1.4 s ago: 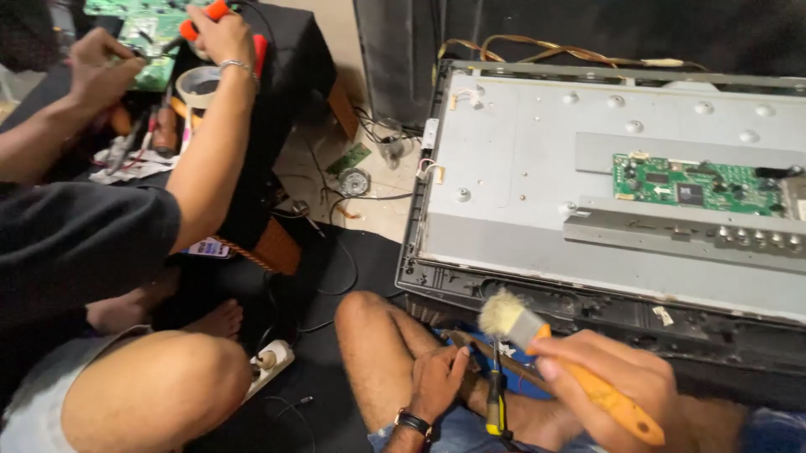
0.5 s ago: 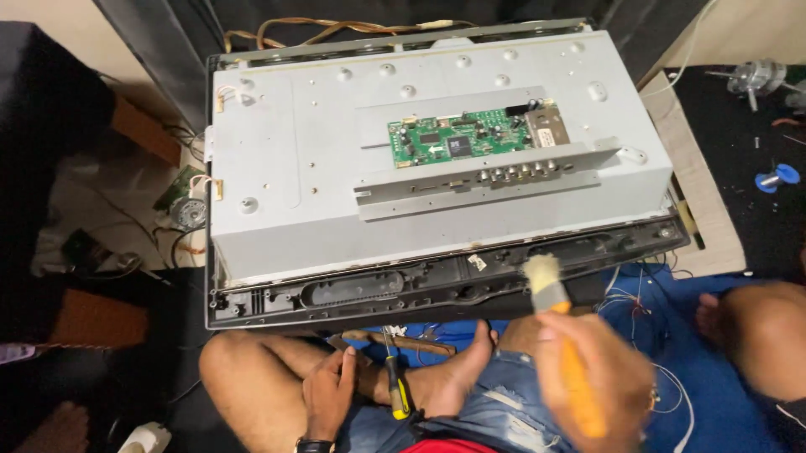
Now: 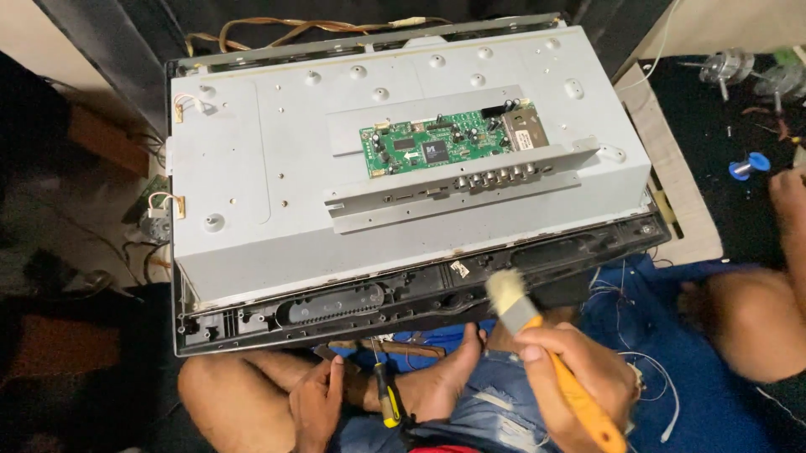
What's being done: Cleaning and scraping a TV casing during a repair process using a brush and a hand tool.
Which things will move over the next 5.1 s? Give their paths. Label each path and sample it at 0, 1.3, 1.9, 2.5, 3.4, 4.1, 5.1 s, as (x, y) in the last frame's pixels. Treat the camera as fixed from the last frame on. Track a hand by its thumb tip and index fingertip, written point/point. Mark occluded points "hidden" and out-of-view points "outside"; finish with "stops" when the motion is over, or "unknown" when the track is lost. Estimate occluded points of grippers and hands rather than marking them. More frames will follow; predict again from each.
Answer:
orange-handled paintbrush: (554, 362) (537, 374) (575, 351) (739, 299) (699, 285) (692, 319) (671, 316)
right hand: (525, 353)/(521, 342) (511, 362)/(506, 356) (550, 330)/(544, 326) (736, 274)/(725, 266) (699, 262)/(676, 262) (702, 292)/(662, 297) (682, 290)/(649, 314)

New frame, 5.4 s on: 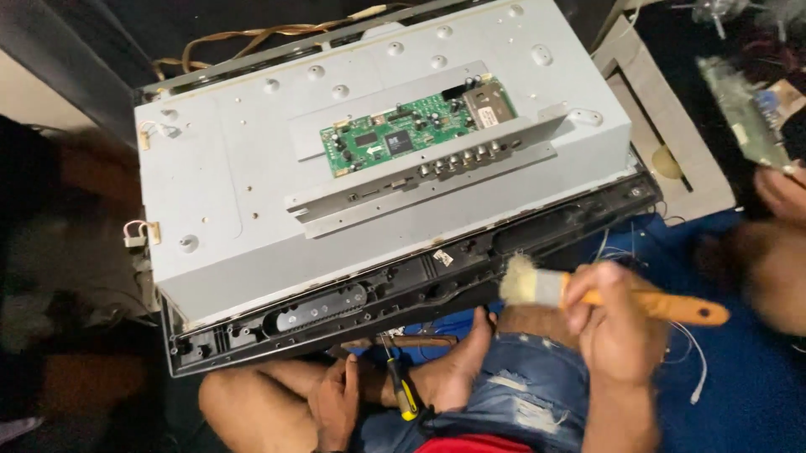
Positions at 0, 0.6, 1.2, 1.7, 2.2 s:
orange-handled paintbrush: (613, 297) (652, 283) (679, 272) (647, 277) (626, 285)
left hand: (351, 363)/(353, 369) (351, 364)/(353, 374) (356, 362)/(357, 367) (356, 362)/(357, 367) (364, 380)/(368, 399)
right hand: (609, 275)/(578, 298) (658, 258)/(623, 283) (703, 247)/(667, 273) (655, 248)/(625, 279) (637, 256)/(605, 287)

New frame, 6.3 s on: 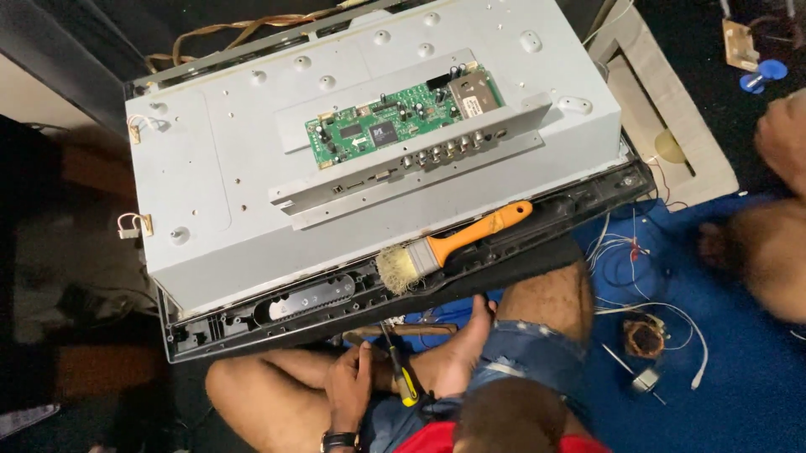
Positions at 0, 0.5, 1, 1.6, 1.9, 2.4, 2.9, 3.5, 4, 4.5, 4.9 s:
orange-handled paintbrush: (455, 242) (455, 242) (455, 242) (455, 242) (449, 243) (535, 266) (541, 258) (591, 228) (517, 293) (622, 206) (594, 268)

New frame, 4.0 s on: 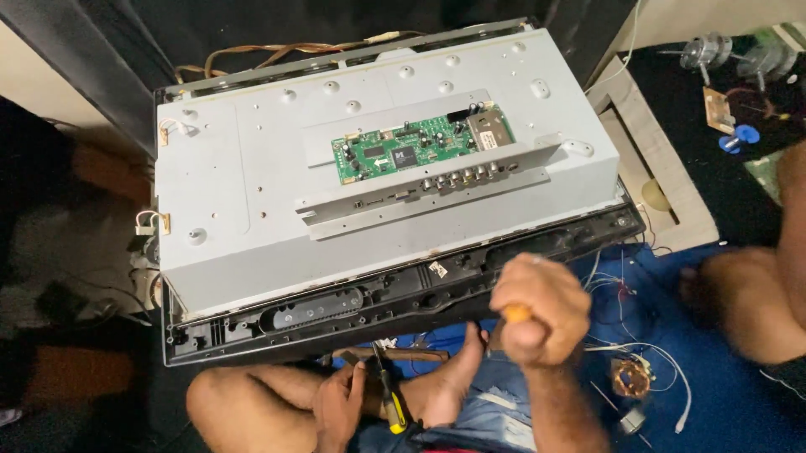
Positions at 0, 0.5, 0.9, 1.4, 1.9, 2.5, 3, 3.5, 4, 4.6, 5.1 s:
orange-handled paintbrush: (514, 317) (612, 245) (585, 300) (584, 269) (524, 332) (436, 305) (467, 277) (402, 273) (402, 277) (387, 296) (408, 307)
right hand: (525, 328)/(496, 306) (745, 218)/(674, 236) (600, 290)/(567, 300) (691, 275)/(630, 281) (607, 375)/(530, 365) (371, 334)/(401, 324) (453, 285)/(445, 304) (382, 269)/(381, 290) (380, 261)/(401, 284) (307, 324)/(342, 331) (347, 309)/(384, 321)

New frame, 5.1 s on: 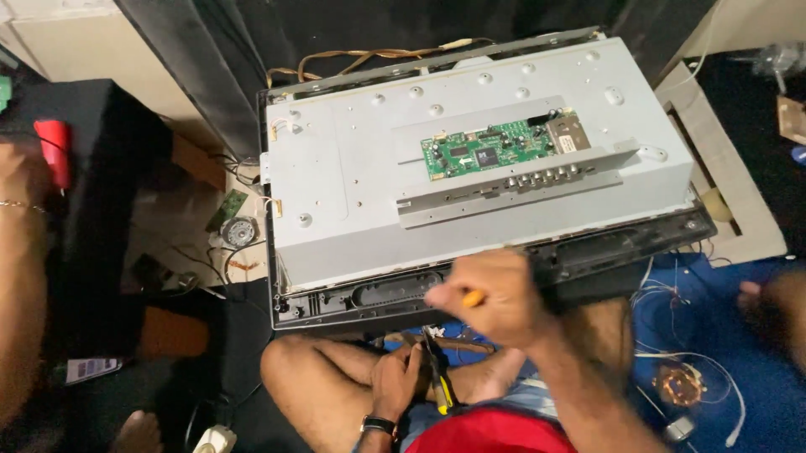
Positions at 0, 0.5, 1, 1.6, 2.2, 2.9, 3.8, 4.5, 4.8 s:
orange-handled paintbrush: (481, 292) (463, 285) (465, 278) (512, 253) (517, 241) (475, 243) (499, 243) (470, 365) (463, 353)
left hand: (417, 349)/(413, 362) (416, 350)/(414, 359) (418, 350)/(414, 361) (416, 349)/(413, 359) (415, 351)/(412, 361) (417, 352)/(411, 370) (419, 351)/(412, 368) (410, 352)/(409, 362) (412, 355)/(416, 380)
right hand: (439, 285)/(471, 298) (434, 279)/(452, 290) (440, 269)/(457, 280) (508, 242)/(512, 253) (516, 209)/(510, 235) (455, 230)/(454, 244) (488, 213)/(485, 234) (448, 374)/(449, 382) (446, 360)/(445, 361)

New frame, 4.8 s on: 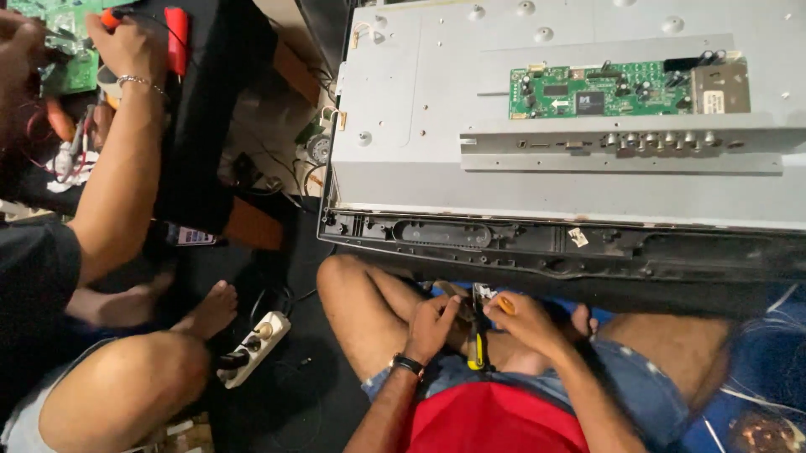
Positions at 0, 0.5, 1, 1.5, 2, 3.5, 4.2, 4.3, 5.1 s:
orange-handled paintbrush: (509, 308) (509, 322) (527, 338) (523, 325) (514, 335) (521, 332) stops
flat metal scraper blade: (450, 292) (455, 298) (466, 297) (474, 293) (477, 308) (596, 248) (591, 258) (593, 260) (604, 261)
left hand: (455, 295)/(453, 319) (462, 298)/(462, 323) (453, 303)/(463, 286) (471, 306)/(472, 287) (475, 312)/(470, 311) (600, 248)/(613, 239) (563, 263)/(572, 266) (566, 266)/(578, 266) (579, 268)/(593, 271)
right hand: (489, 309)/(488, 311) (480, 318)/(478, 318) (495, 313)/(496, 321) (501, 295)/(499, 301) (502, 283)/(493, 299) (499, 287)/(493, 302) (501, 287)/(492, 301) (501, 288)/(492, 301) (499, 296)/(498, 308)

